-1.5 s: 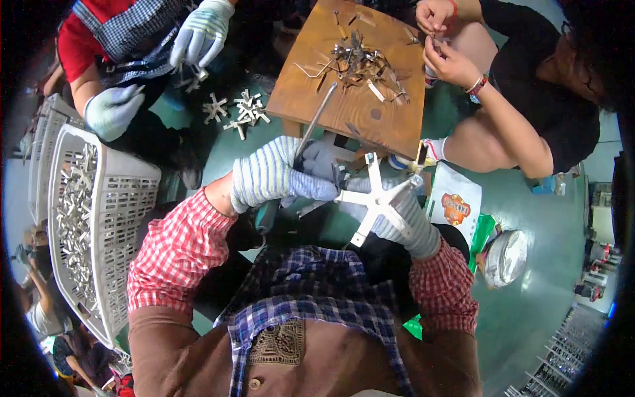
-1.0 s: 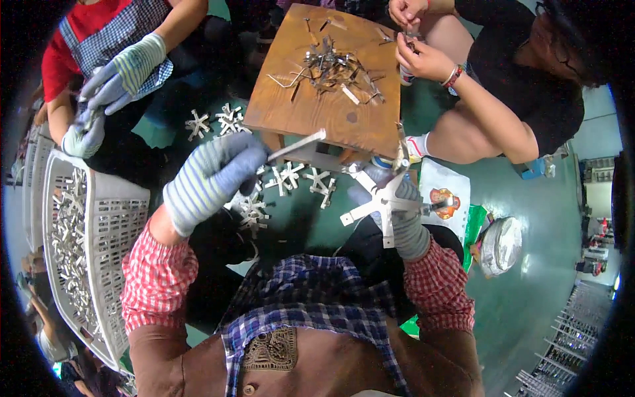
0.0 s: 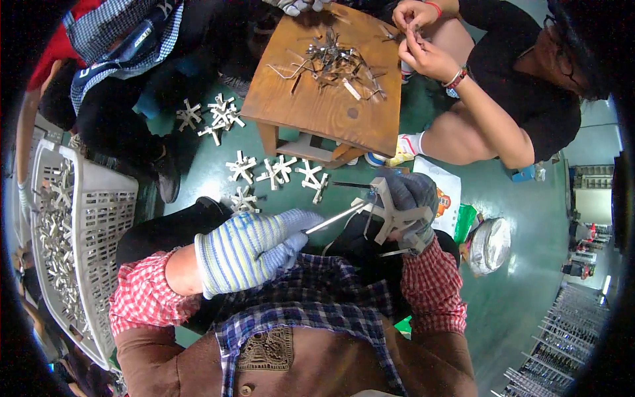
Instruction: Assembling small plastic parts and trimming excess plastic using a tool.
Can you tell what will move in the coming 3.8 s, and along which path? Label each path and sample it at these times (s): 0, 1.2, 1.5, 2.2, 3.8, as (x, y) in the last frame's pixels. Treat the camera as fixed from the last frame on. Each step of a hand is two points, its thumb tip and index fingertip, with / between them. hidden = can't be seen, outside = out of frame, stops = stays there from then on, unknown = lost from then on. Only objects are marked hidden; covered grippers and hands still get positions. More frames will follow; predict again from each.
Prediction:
green-handled screwdriver: (293, 236) (278, 251) (282, 240) (262, 211) (294, 179)
white five-armed plastic star: (393, 214) (388, 223) (376, 226) (353, 213) (372, 186)
left hand: (298, 241)/(314, 223) (302, 236)/(321, 239) (299, 246)/(319, 227) (277, 214)/(302, 193) (338, 184)/(338, 178)
right hand: (376, 202)/(377, 174) (384, 202)/(371, 177) (378, 213)/(363, 188) (347, 216)/(348, 200) (355, 184)/(348, 157)

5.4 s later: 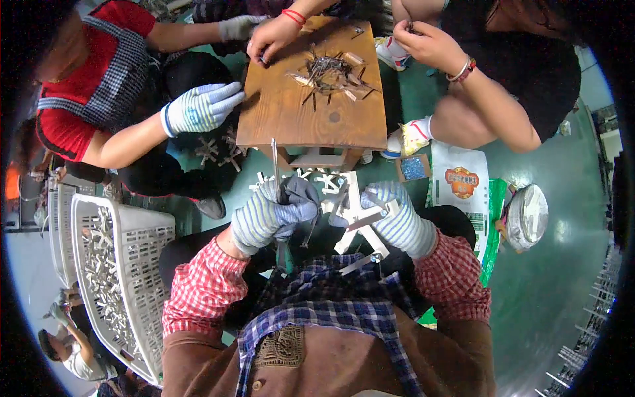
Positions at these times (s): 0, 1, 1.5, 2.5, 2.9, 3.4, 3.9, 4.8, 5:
green-handled screwdriver: (279, 203) (257, 215) (312, 260) (247, 232) (276, 298) (279, 295) (280, 291) (267, 278) (270, 265)
white five-armed plastic star: (358, 218) (366, 193) (396, 180) (382, 194) (386, 211) (383, 216) (383, 218) (366, 240) (362, 241)
left hand: (312, 206)/(311, 203) (260, 151)/(289, 179) (306, 240)/(321, 241) (252, 237)/(262, 218) (288, 287)/(310, 257) (295, 281)/(319, 251) (292, 279)/(315, 252) (277, 280)/(296, 248) (270, 274)/(291, 241)
right hand: (344, 210)/(340, 203) (390, 165)/(350, 151) (381, 193)/(368, 162) (359, 194)/(345, 174) (366, 196)/(360, 170) (366, 203)/(356, 175) (359, 209)/(352, 178) (366, 235)/(370, 225) (358, 247)/(368, 237)

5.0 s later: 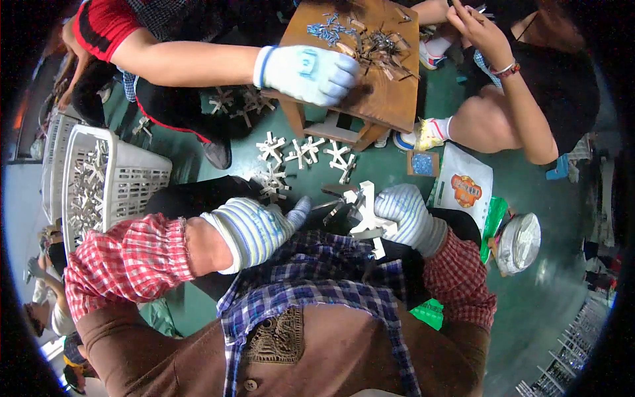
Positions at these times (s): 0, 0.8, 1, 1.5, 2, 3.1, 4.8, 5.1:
green-handled screwdriver: (273, 222) (258, 171) (342, 107) (363, 90) (333, 136) (328, 154) (324, 137) (289, 109)
white five-armed plastic star: (370, 218) (400, 191) (452, 166) (467, 176) (419, 191) (397, 198) (396, 184) (401, 181)
metal spring clip: hidden hidden hidden hidden (371, 172) (362, 189) (362, 169) (360, 165)
left hand: (271, 232)/(299, 201) (285, 166)/(311, 149) (352, 113)/(361, 103) (366, 94)/(373, 88) (375, 151)/(374, 144) (367, 169)/(365, 165) (350, 168)/(352, 160) (308, 80)/(326, 108)
right hand: (365, 224)/(376, 216) (390, 191)/(391, 183) (425, 170)/(435, 143) (468, 156)/(452, 127) (440, 151)/(425, 133) (381, 183)/(388, 173) (414, 169)/(386, 165) (407, 166)/(377, 155)

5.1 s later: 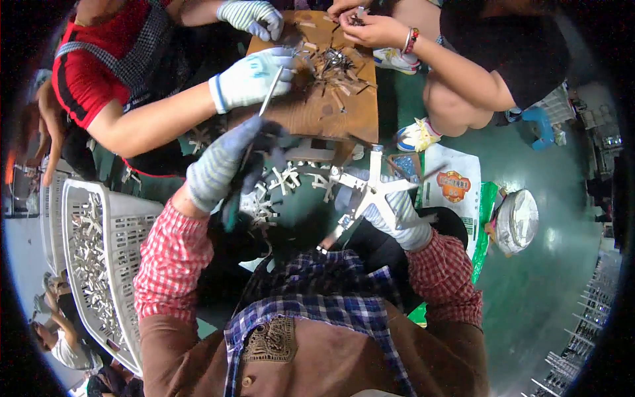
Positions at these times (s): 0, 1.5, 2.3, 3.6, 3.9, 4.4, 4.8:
green-handled screwdriver: (248, 149) (287, 256) (265, 243) (262, 255) (164, 259) (83, 250) (136, 192)
white five-armed plastic star: (374, 192) (383, 204) (364, 219) (319, 205) (107, 214) hidden hidden
left hand: (259, 119)/(283, 139) (302, 245)/(324, 238) (282, 245)/(296, 220) (278, 241)/(276, 210) (131, 227)/(141, 210) (66, 238)/(69, 234) (114, 165)/(119, 139)
right hand: (376, 176)/(347, 170) (374, 193)/(365, 163) (365, 208)/(371, 202) (289, 217)/(278, 201) (242, 236)/(236, 193) (328, 202)/(334, 201) (327, 193)/(334, 180)

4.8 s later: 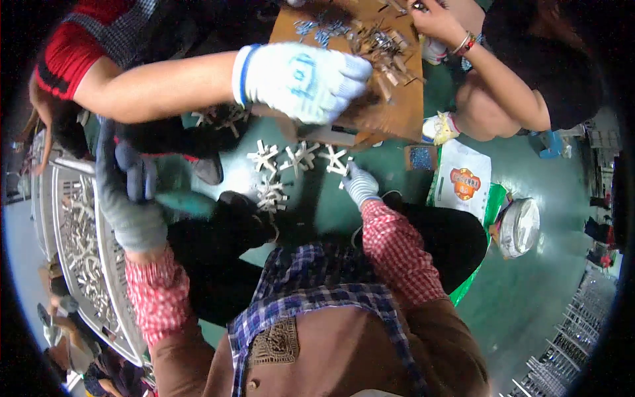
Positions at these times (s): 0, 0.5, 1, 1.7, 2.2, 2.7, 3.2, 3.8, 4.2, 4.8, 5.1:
green-handled screwdriver: (134, 186) (185, 197) (299, 260) (339, 83) (351, 80) (310, 278) (306, 288) (292, 249) (282, 219) (278, 211) (278, 231)
white five-armed plastic star: (346, 175) (335, 205) (349, 256) (409, 203) (414, 207) (396, 240) (389, 252) (330, 240) (316, 218) (322, 248) (341, 252)
metal spring clip: hidden hidden hidden hidden hidden (365, 210) (348, 238) hidden hidden hidden hidden
left hand: (105, 152)/(111, 117) (219, 183)/(229, 167) (340, 258)/(339, 236) (368, 100)/(361, 90) (366, 92)/(350, 80) (352, 234)/(363, 226) (330, 250)/(349, 241) (305, 238)/(312, 228) (322, 229)/(316, 220) (301, 217)/(299, 216) (307, 231)/(304, 212)
right hand: (341, 178)/(350, 165) (332, 193)/(342, 190) (369, 232)/(360, 219) (393, 215)/(404, 198) (397, 220)/(404, 201) (406, 218)/(370, 209) (402, 231)/(366, 231) (322, 257)/(324, 223) (334, 225)/(343, 223) (339, 246)/(343, 237) (356, 257)/(351, 247)

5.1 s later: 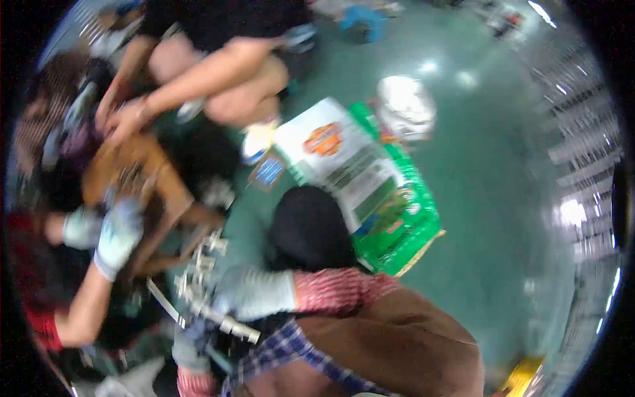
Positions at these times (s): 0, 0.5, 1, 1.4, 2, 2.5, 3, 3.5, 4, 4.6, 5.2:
green-handled screwdriver: (189, 330) (182, 308) (150, 321) (168, 363) (168, 362) (171, 362) (171, 362) (169, 362) (162, 365) (161, 365) (171, 367)
white five-armed plastic star: (213, 316) (243, 299) (247, 283) (255, 294) (251, 301) (254, 301) (247, 305) (242, 302) (264, 297) (253, 306) (253, 311)
metal spring clip: hidden (219, 326) (216, 300) (226, 316) (224, 321) (226, 321) (223, 323) (214, 318) (225, 317) (219, 320) (214, 312)
left hand: (201, 316)/(197, 305) (216, 322)/(211, 313) (137, 313)/(168, 307) (174, 365)/(173, 340) (179, 361)/(174, 336) (179, 360)/(176, 338) (179, 359)/(176, 336) (175, 363)/(180, 336) (169, 368)/(167, 345) (167, 367)/(170, 338) (186, 361)/(181, 344)
right hand: (223, 311)/(216, 307) (237, 308)/(226, 303) (237, 292)/(226, 286) (241, 296)/(230, 294) (238, 302)/(239, 293) (242, 298)/(245, 290) (240, 304)/(242, 298) (239, 310)/(223, 306) (256, 309)/(235, 296) (242, 307)/(239, 296) (244, 314)/(251, 300)

